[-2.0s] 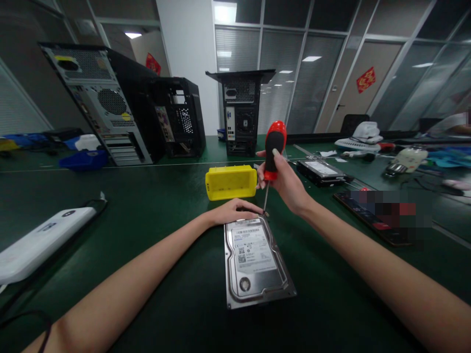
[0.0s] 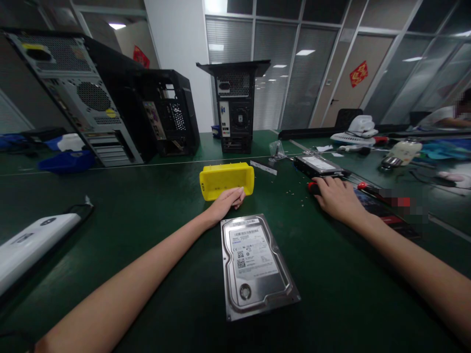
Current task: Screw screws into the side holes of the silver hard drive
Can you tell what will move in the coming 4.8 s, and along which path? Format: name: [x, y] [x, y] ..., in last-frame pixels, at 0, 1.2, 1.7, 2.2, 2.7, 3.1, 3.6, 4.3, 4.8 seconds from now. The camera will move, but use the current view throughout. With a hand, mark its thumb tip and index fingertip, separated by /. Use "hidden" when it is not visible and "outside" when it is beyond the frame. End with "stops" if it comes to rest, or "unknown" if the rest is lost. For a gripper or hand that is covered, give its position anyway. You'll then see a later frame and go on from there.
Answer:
silver hard drive: [255, 260] [255, 260] [257, 254] [246, 229] stops
small screw: hidden hidden hidden hidden hidden [290, 235] [287, 235] [273, 228] [244, 204]
left hand: [246, 189]/[240, 204] [240, 239]/[245, 202] [238, 327]/[238, 211] [231, 273]/[231, 193] [230, 274]/[228, 193] [228, 281]/[228, 194] [230, 281]/[230, 195] [224, 284]/[223, 194] [220, 236]/[204, 185]
right hand: [316, 193]/[314, 180] [304, 190]/[300, 188] [283, 208]/[276, 204] [292, 244]/[284, 236] [292, 240]/[291, 242] [295, 238]/[292, 236] [289, 237]/[287, 236] [275, 231]/[273, 232] [249, 208]/[245, 207]

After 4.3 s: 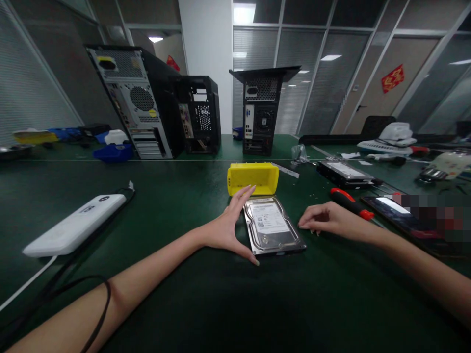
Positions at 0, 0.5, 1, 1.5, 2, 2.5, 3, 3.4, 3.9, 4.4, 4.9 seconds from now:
small screw: [300, 226] [272, 199] [240, 198] hidden hidden hidden hidden hidden hidden hidden hidden
left hand: [255, 268]/[254, 187] [251, 225]/[234, 179] [232, 200]/[233, 191] [234, 206]/[237, 193] [238, 204]/[244, 198] [243, 201]/[251, 200] [241, 200]/[243, 200] [240, 199]/[240, 198] [239, 199]/[238, 198] [238, 201]/[239, 199] [236, 196]/[236, 196]
right hand: [303, 228]/[298, 230] [278, 202]/[273, 202] [244, 200]/[240, 200] [250, 195]/[250, 191] [251, 201]/[248, 204] [252, 200]/[246, 200] [253, 200]/[248, 201] [254, 199]/[250, 201] [252, 203]/[253, 197] [253, 202]/[254, 199] [254, 200]/[252, 201]

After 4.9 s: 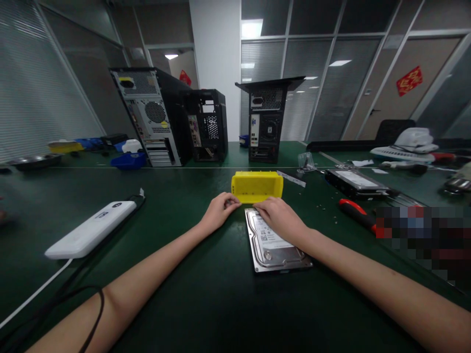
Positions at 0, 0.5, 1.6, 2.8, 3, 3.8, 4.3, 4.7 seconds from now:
red and black screwdriver: [370, 223] [370, 223] [370, 223] [364, 205] [385, 167] [262, 161] stops
right hand: [257, 209]/[255, 211] [258, 209]/[253, 210] [258, 209]/[253, 209] [362, 211]/[367, 216] [383, 165]/[363, 178] [260, 164]/[257, 156] [264, 165]/[265, 152] [261, 167]/[262, 154]

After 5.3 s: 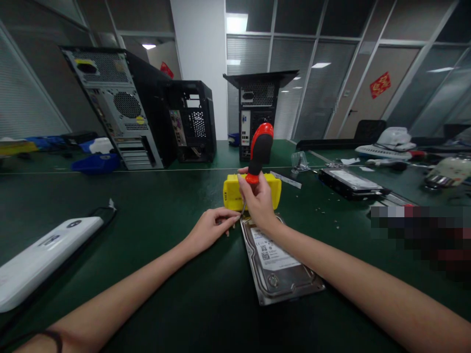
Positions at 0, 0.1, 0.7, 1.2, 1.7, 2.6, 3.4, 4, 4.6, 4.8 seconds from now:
red and black screwdriver: [255, 167] [253, 168] [246, 168] [230, 168] [240, 168] [246, 170] [245, 170] [248, 172] [246, 172] [254, 173]
left hand: [239, 221]/[243, 218] [242, 221]/[243, 218] [244, 214]/[241, 218] [244, 213]/[243, 215] [245, 214]/[242, 212] [245, 215]/[241, 214] [245, 214]/[242, 204] [244, 214]/[246, 208] stops
right hand: [240, 180]/[240, 172] [239, 181]/[235, 177] [234, 184]/[222, 186] [232, 191]/[221, 188] [236, 196]/[231, 195] [237, 195]/[238, 195] [235, 197]/[235, 201] [239, 194]/[231, 191] [236, 195]/[234, 199] [242, 189]/[235, 190]

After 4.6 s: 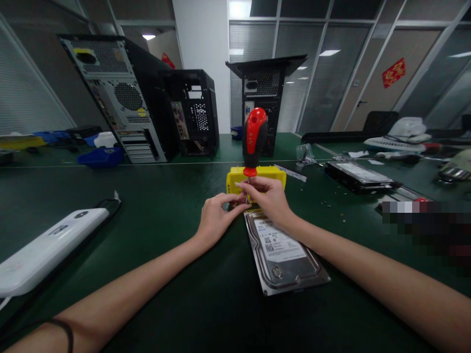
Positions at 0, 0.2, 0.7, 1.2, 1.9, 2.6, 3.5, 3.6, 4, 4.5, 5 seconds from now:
right hand: [240, 186]/[238, 190] [247, 180]/[239, 181] [245, 182]/[238, 179] [241, 186]/[242, 188] [246, 181]/[242, 181] [241, 186]/[251, 186] [243, 184]/[250, 187] [242, 185]/[249, 187] [241, 186]/[244, 192] [248, 177]/[236, 173] [244, 184]/[251, 183]

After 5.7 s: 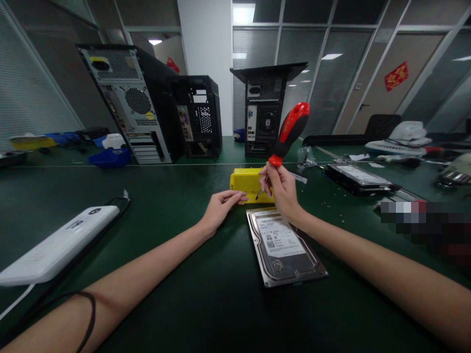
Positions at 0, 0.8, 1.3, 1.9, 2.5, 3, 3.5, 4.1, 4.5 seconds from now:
red and black screwdriver: [280, 152] [345, 197] [338, 202] stops
left hand: [245, 194]/[248, 194] [252, 208]/[251, 198] [252, 207]/[251, 198] [252, 207]/[251, 199] [252, 207]/[252, 200] [251, 208]/[252, 199] [250, 201]/[253, 200] stops
right hand: [270, 163]/[262, 172] [354, 211]/[353, 211] [352, 214]/[354, 211] [349, 216]/[341, 211] [348, 219]/[337, 215] [345, 217]/[335, 210] [310, 233]/[296, 229] [313, 240]/[296, 228] [314, 239]/[300, 228]

